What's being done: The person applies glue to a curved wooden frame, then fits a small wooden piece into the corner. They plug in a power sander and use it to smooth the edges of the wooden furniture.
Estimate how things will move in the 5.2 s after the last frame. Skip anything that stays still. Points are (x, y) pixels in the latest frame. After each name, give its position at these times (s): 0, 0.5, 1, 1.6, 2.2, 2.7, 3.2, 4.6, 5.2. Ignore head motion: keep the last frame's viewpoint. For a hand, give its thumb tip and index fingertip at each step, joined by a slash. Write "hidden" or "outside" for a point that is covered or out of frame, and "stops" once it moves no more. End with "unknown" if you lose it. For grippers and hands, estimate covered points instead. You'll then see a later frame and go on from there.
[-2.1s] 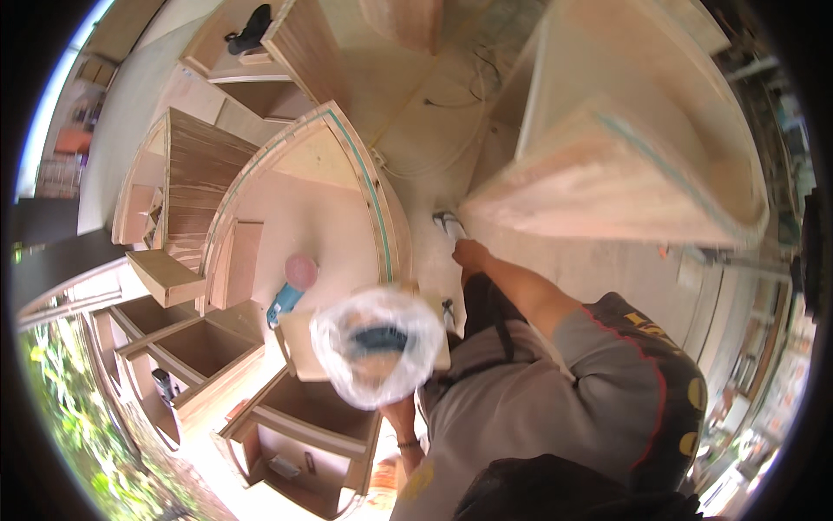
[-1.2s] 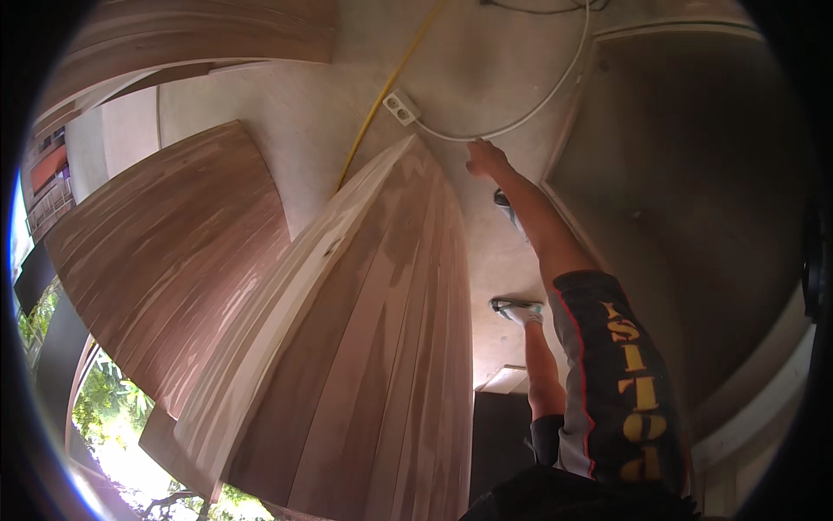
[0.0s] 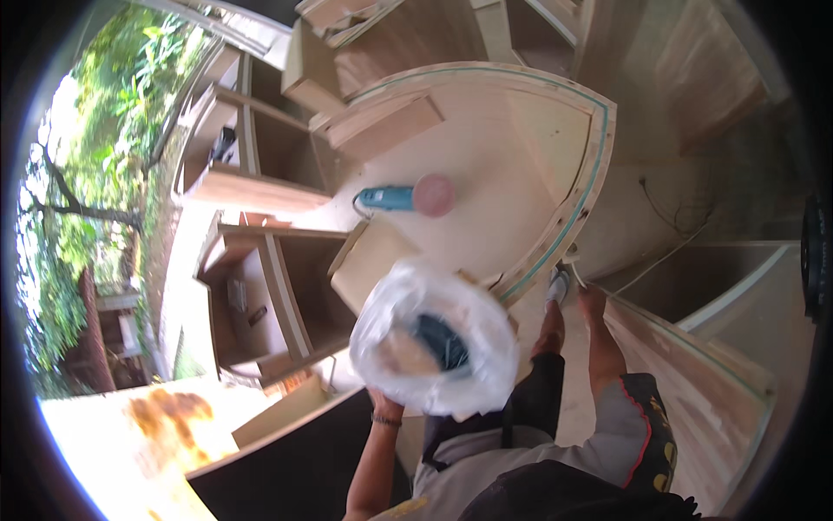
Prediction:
white two-socket power strip: (570, 253) (652, 314) (589, 352) (485, 460) (415, 457) (386, 505) (388, 399) (405, 378) (473, 432)
black power plug with cord: hidden (390, 353) hidden hidden (400, 261) (376, 312) (374, 334) hidden (252, 358)
left hand: (404, 370)/(384, 351) (386, 435)/(380, 422) (379, 349)/(378, 340) (384, 243)/(370, 233) (402, 252)/(404, 250) (387, 311)/(388, 313) (372, 326)/(386, 336) (436, 431)/(435, 434) (255, 326)/(257, 338)
right hand: (579, 284)/(582, 287) (627, 310)/(624, 310) (575, 345)/(579, 330) (472, 411)/(485, 411) (439, 427)/(443, 425) (398, 444)/(400, 453) (393, 397)/(408, 371) (415, 402)/(428, 395) (487, 437)/(496, 428)

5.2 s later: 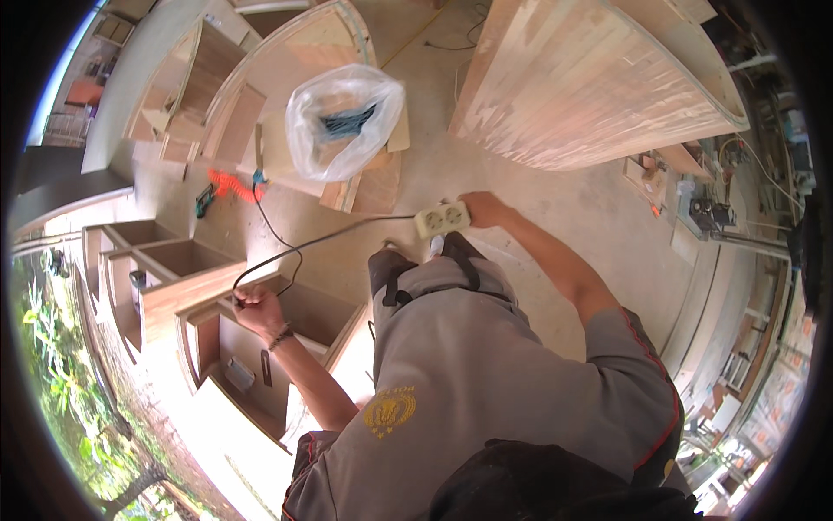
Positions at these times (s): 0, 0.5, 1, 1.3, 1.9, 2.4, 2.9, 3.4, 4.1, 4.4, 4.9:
white two-socket power strip: (442, 219) (411, 227) (403, 241) (439, 191) (392, 177) (385, 182) (396, 187) (388, 192) (384, 193) (430, 175) (342, 187)
black power plug with cord: (239, 302) (326, 240) (430, 177) (406, 189) (424, 203) (454, 214) (406, 189) (401, 194) (409, 195) (435, 173) (398, 197)
left hand: (233, 293)/(237, 294) (333, 267)/(343, 267) (422, 172)/(446, 177) (422, 194)/(410, 177) (419, 181)/(427, 185) (412, 203)/(398, 174) (417, 213)/(407, 179) (415, 217)/(406, 184) (413, 216)/(394, 189) (389, 238)/(381, 231) (340, 306)/(342, 304)
right hand: (461, 219)/(459, 208) (443, 208)/(432, 202) (441, 217)/(426, 210) (462, 190)/(463, 174) (426, 208)/(432, 196) (463, 220)/(468, 221) (420, 203)/(425, 196) (417, 205)/(416, 199) (437, 208)/(448, 201) (435, 190)/(443, 184) (413, 213)/(414, 212)

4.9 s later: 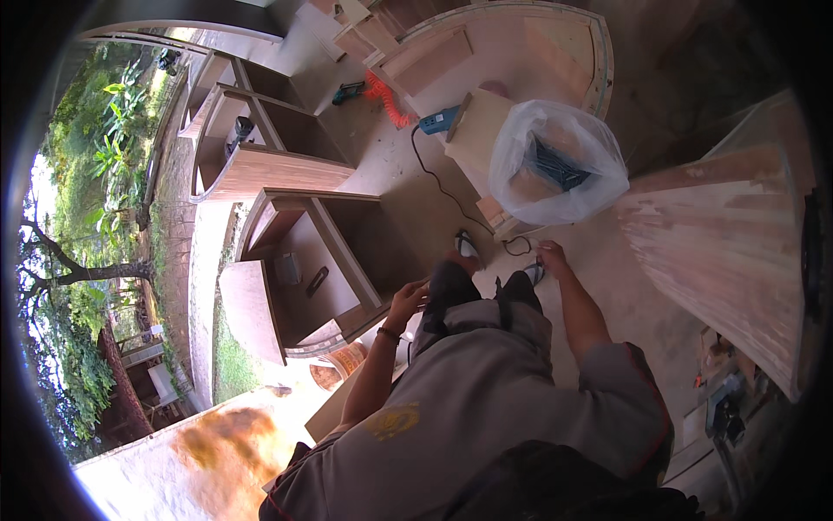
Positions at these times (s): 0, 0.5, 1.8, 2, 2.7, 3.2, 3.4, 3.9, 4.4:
white two-socket power strip: (522, 223) (462, 207) stops
teal disc sander: (439, 121) (439, 121) (425, 97) (420, 89) (415, 108) (412, 126) (410, 130) (411, 127) (404, 124)
black power plug with cord: (513, 205) (430, 167) stops
small wooden drawer: (370, 27) (370, 27) (370, 27) (370, 27) (370, 27) (379, 28) (397, 31) stops
left hand: (425, 286)/(426, 283) (380, 194)/(385, 194) (380, 125)/(397, 125) (376, 112)/(390, 120) (357, 121)/(373, 121) (367, 21)/(389, 8) (380, 22)/(401, 9) stops
right hand: (535, 248)/(536, 246) (448, 216)/(452, 217) (418, 71)/(427, 73) (432, 67)/(429, 70) (435, 88)/(432, 98) (431, 104)/(425, 114) (430, 109)/(424, 116) (426, 107)/(424, 116) (421, 102)/(420, 110)

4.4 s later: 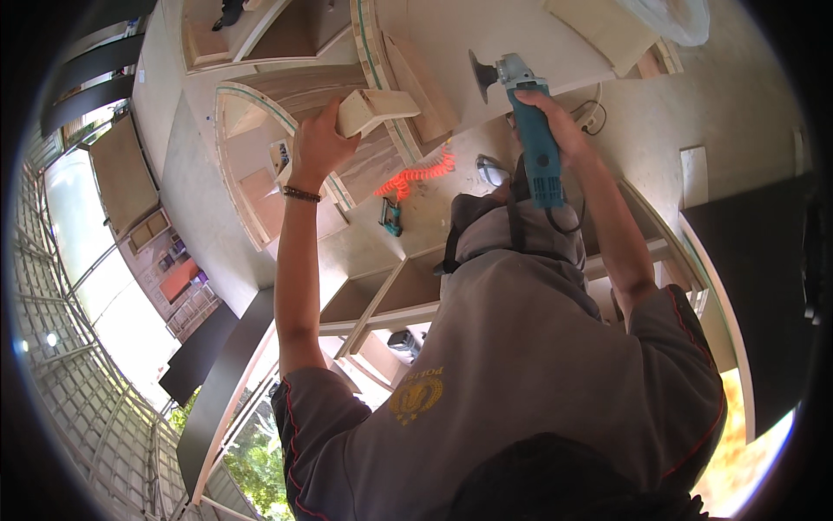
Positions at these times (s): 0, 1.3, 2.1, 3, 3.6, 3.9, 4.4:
teal disc sander: (534, 130) (517, 145) (497, 148) (496, 151) (500, 150) stops
small wooden drawer: (375, 111) (387, 99) (385, 103) stops
left hand: (357, 131)/(345, 101) (370, 118)/(362, 84) (372, 115)/(366, 93) (373, 115)/(368, 93) (371, 119)/(367, 93) stops
right hand: (521, 95)/(515, 106) (504, 115)/(497, 115) (474, 129)/(477, 113) (473, 132)/(475, 115) (475, 128)/(478, 115) (475, 123)/(477, 113) (482, 120)/(481, 123)

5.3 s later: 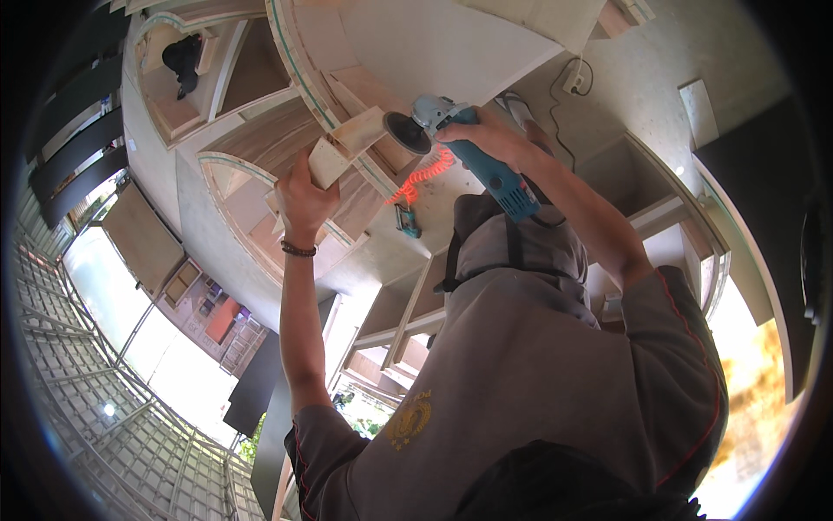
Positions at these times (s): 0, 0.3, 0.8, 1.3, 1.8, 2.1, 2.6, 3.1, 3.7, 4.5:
teal disc sander: (476, 152) (477, 151) (473, 148) (474, 149) (465, 157) (457, 164) (474, 156) (470, 155) (468, 158) (459, 158)
right hand: (440, 135)/(443, 130) (444, 131)/(447, 131) (438, 128)/(440, 127) (439, 125)/(441, 125) (428, 145)/(438, 125) (421, 155)/(430, 127) (441, 135)/(444, 133) (434, 135)/(438, 128) (429, 142)/(435, 129) (419, 147)/(430, 124)

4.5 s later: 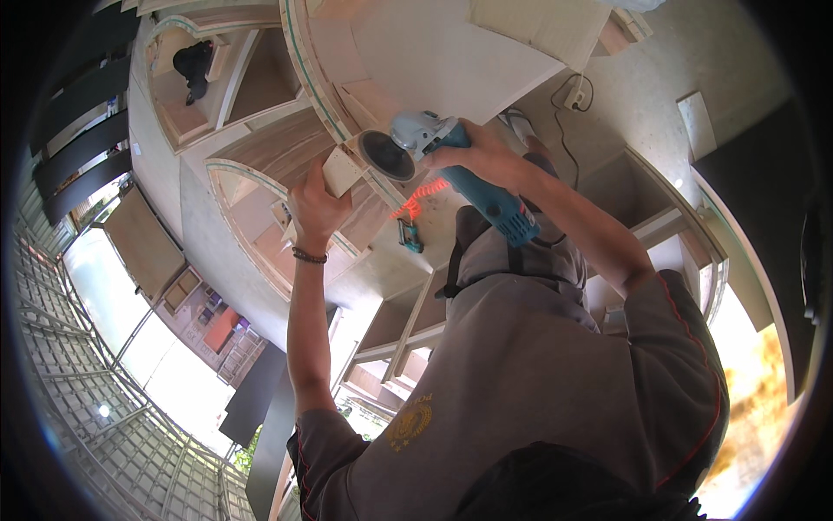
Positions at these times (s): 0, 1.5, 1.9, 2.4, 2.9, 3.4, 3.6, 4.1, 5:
teal disc sander: (466, 172) (512, 130) (507, 143) (521, 187) (617, 251) (677, 283) (666, 314) (602, 374) (487, 389)
small wooden drawer: (346, 167) (332, 224) (338, 220) (326, 248) (326, 248) hidden hidden hidden hidden
left hand: (344, 180)/(330, 158) (305, 203)/(300, 197) (308, 196)/(298, 194) (326, 211)/(303, 205) (551, 311)/(520, 291) (600, 298)/(588, 275) (602, 309)/(602, 283) (649, 252)/(653, 237) (642, 344)/(641, 325)
right hand: (429, 160)/(438, 139) (487, 91)/(488, 113) (485, 105)/(480, 119) (517, 143)/(489, 141) (666, 228)/(630, 191) (712, 289)/(701, 256) (694, 327)/(687, 297) (615, 395)/(616, 373) (476, 416)/(491, 403)

